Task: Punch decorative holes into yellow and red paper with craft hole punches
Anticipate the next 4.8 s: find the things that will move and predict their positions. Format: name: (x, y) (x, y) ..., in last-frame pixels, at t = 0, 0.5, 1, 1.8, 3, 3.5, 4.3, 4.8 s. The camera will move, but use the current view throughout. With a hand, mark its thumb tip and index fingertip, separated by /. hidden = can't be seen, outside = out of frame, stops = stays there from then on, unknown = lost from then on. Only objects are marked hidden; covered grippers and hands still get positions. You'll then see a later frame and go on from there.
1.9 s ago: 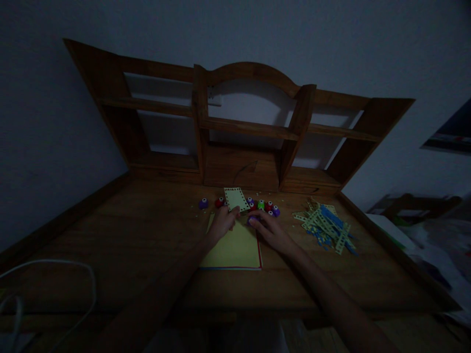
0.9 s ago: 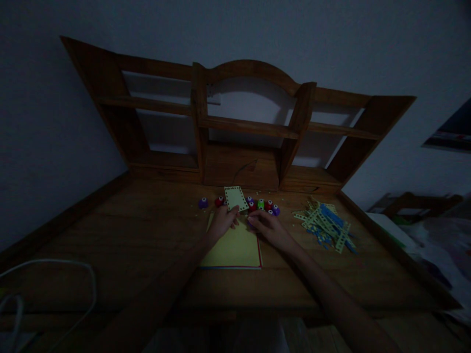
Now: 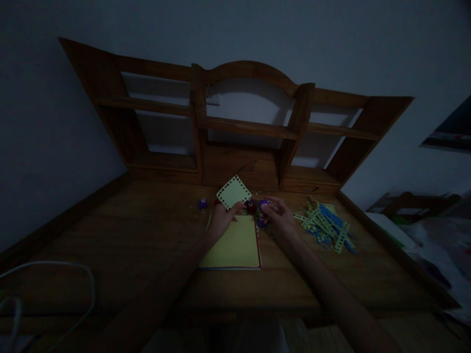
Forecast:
small yellow paper square with punched border: (234, 193) (240, 194) (242, 195) (247, 199) (250, 193) stops
left hand: (241, 203)/(243, 207) (244, 207)/(245, 208) (246, 208)/(246, 208) (251, 215)/(250, 211) (249, 210)/(241, 214) (249, 211)/(241, 213) (237, 201)/(238, 203) (239, 201)/(240, 202)
right hand: (264, 206)/(266, 199) (260, 212)/(262, 202) (271, 203)/(267, 199) stops

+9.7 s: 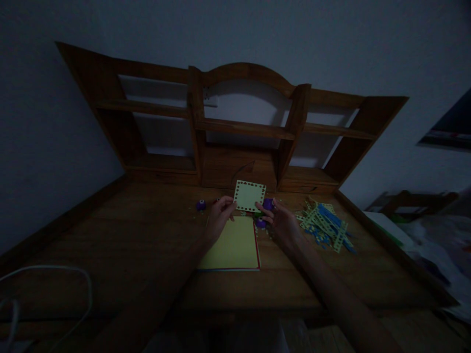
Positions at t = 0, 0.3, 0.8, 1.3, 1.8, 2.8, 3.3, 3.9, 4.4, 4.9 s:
small yellow paper square with punched border: (249, 196) (250, 196) (248, 197) (248, 197) (237, 189) (242, 194) (245, 197) (245, 199) (244, 201) (238, 199)
purple craft hole punch: (268, 205) (268, 205) (268, 205) (269, 204) (262, 206) (256, 211) (259, 210) (259, 211) (260, 213) (254, 214)
left hand: (237, 203)/(237, 204) (237, 204)/(236, 205) (239, 204)/(238, 205) (243, 205)/(242, 213) (240, 202)/(238, 200) (243, 205)/(243, 205) (246, 210)/(246, 212) (247, 211)/(246, 217) (249, 213)/(250, 213) (245, 207)/(244, 205)
right hand: (273, 202)/(272, 202) (273, 203)/(272, 201) (273, 203)/(272, 202) (275, 202)/(272, 200) (260, 211)/(262, 203) (256, 217)/(257, 208) (258, 214)/(258, 208) (258, 213)/(258, 208) (259, 215)/(260, 210) (253, 221)/(254, 213)

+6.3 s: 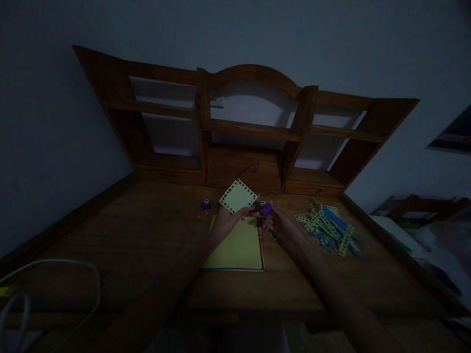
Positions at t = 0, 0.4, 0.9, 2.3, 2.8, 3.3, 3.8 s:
small yellow paper square with punched border: (238, 196) (243, 202) (245, 204) (231, 196) (223, 193) (223, 196) (225, 199)
left hand: (250, 208)/(248, 199) (253, 212)/(250, 203) (254, 214)/(251, 202) (246, 208)/(241, 203) (235, 199)/(233, 196) (228, 195)/(232, 196) (231, 197)/(235, 200)
right hand: (272, 203)/(260, 208) (270, 205)/(261, 211) (269, 206)/(261, 212) (268, 207)/(259, 210) (268, 207)/(261, 211) (274, 203)/(268, 208) (276, 203)/(270, 206)

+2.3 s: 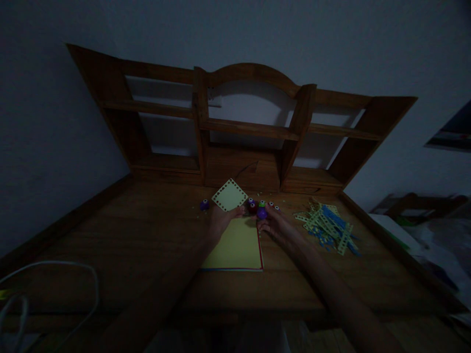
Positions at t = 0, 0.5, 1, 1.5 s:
purple craft hole punch: (262, 214) (262, 214) (267, 208) (268, 206)
left hand: (245, 208)/(240, 202) (233, 199)/(232, 196) (226, 195)/(231, 196) (230, 196)/(234, 200)
right hand: (267, 207)/(258, 209) (267, 207)/(259, 210) (273, 202)/(266, 207) (275, 202)/(269, 205)

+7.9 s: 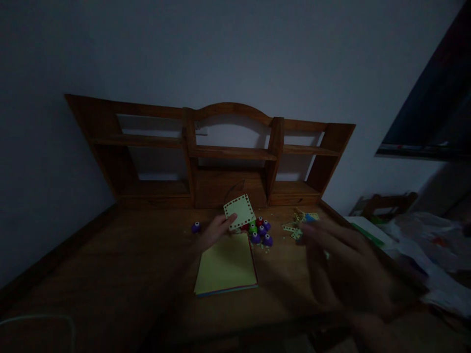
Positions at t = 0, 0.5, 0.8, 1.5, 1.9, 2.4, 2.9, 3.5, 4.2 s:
small yellow paper square with punched border: (240, 212) (239, 220) (242, 222) (241, 224) (236, 224) (238, 221) (236, 223) (239, 232) (239, 234)
left hand: (237, 216)/(237, 226) (234, 223)/(237, 229) (235, 223)/(238, 228) (233, 223)/(229, 209) (232, 220)/(232, 207) (235, 225)/(233, 213) (232, 222)/(229, 219) (234, 225)/(232, 225) (234, 222)/(236, 224)

